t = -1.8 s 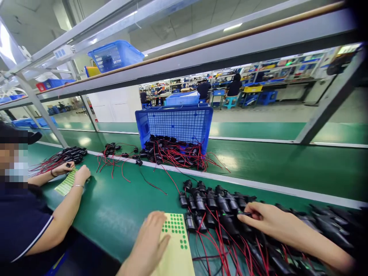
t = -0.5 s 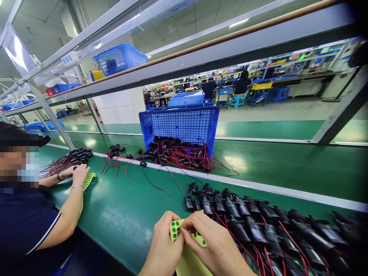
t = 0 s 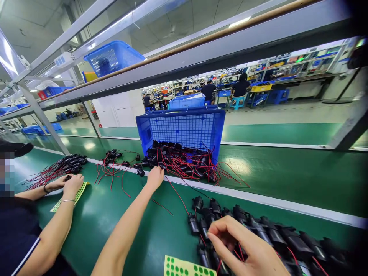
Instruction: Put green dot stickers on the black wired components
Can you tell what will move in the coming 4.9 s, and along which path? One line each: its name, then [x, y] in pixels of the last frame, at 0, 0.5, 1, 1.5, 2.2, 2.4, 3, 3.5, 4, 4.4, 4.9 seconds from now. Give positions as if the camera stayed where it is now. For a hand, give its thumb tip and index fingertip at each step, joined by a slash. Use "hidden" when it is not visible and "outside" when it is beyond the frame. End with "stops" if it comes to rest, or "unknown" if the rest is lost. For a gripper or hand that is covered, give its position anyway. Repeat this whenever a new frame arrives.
black wired pump component: [163, 171] [158, 170] [190, 235] [215, 267] outside outside [212, 266] [211, 267] [212, 270] [212, 270] outside
left hand: [166, 173]/[163, 169] [164, 174]/[161, 171] [204, 245]/[190, 225] outside/[221, 261] outside/[223, 266] outside/[222, 266] outside/[212, 249] outside/[221, 253] outside/[219, 255] outside/[220, 257] outside/[223, 261]
right hand: [211, 233]/[213, 243] [221, 234]/[224, 244] [236, 260]/[242, 275] outside outside outside outside/[198, 251] [218, 268]/[206, 245] [220, 272]/[208, 253] [221, 272]/[207, 254] outside/[204, 259]

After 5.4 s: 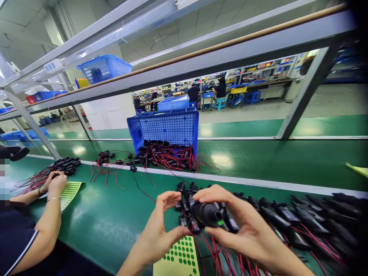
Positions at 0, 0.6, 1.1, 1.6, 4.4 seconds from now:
yellow sheet of green dot stickers: [177, 259] [167, 259] [184, 261] outside [177, 246]
left hand: [187, 228]/[177, 197] [160, 244]/[159, 238] [178, 230]/[169, 228] [232, 264]/[215, 250] [180, 214]/[178, 189]

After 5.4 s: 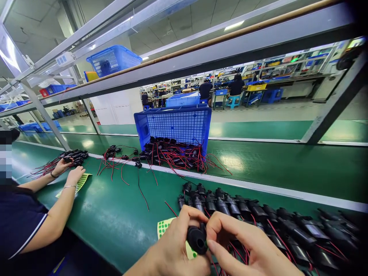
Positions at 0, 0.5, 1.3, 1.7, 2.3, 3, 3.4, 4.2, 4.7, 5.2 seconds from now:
black wired pump component: [197, 238] [196, 240] [190, 228] [190, 230] [192, 232] [193, 236] [194, 240] [196, 222] stops
green dot sticker: hidden hidden [197, 230] [198, 233] [204, 237] [202, 242] hidden hidden hidden hidden
left hand: [208, 260]/[207, 225] [210, 262]/[203, 223] [207, 247]/[199, 207] [201, 248]/[197, 205] [204, 253]/[199, 206] [204, 254]/[199, 207] [203, 259]/[208, 209] [196, 228]/[206, 214] [196, 231]/[203, 216] [196, 235]/[202, 218]

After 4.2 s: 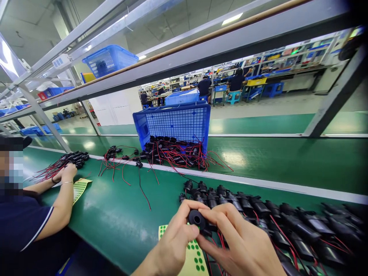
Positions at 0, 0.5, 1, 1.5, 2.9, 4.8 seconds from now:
yellow sheet of green dot stickers: [185, 255] [185, 255] [185, 255] [185, 255] [197, 256] hidden
black wired pump component: [197, 221] [196, 221] [196, 222] [203, 226] hidden hidden
left hand: [198, 227]/[207, 213] [198, 230]/[204, 215] [198, 234]/[203, 217] [199, 244]/[205, 211] [195, 245]/[193, 228] [163, 139]/[161, 137]
right hand: [205, 220]/[201, 214] [202, 224]/[199, 217] [200, 223]/[197, 220] [209, 228]/[195, 213] [289, 240]/[288, 234] unknown

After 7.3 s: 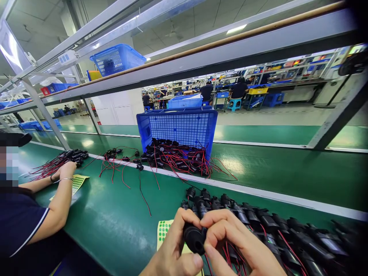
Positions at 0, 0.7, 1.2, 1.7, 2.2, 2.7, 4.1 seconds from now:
black wired pump component: [194, 238] [195, 242] [189, 231] [195, 240] [192, 226] [195, 227] [239, 249]
green dot sticker: hidden hidden [195, 236] [196, 235] [196, 234] hidden [251, 264]
left hand: [200, 269]/[198, 233] [198, 273]/[197, 236] [190, 247]/[192, 228] [198, 258]/[202, 239] [186, 229]/[194, 219] [196, 232]/[206, 219] [167, 213]/[170, 206]

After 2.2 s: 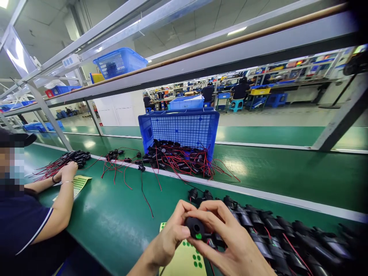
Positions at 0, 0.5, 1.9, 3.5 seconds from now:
yellow sheet of green dot stickers: [183, 255] [183, 255] [183, 255] outside
black wired pump component: [195, 228] [197, 229] [243, 251] hidden
green dot sticker: [199, 236] hidden [256, 266] hidden
left hand: [189, 231]/[197, 221] [199, 234]/[208, 221] [169, 215]/[172, 207] [181, 260]/[179, 242]
right hand: [195, 232]/[185, 217] [198, 230]/[192, 214] [239, 264]/[222, 240] unknown

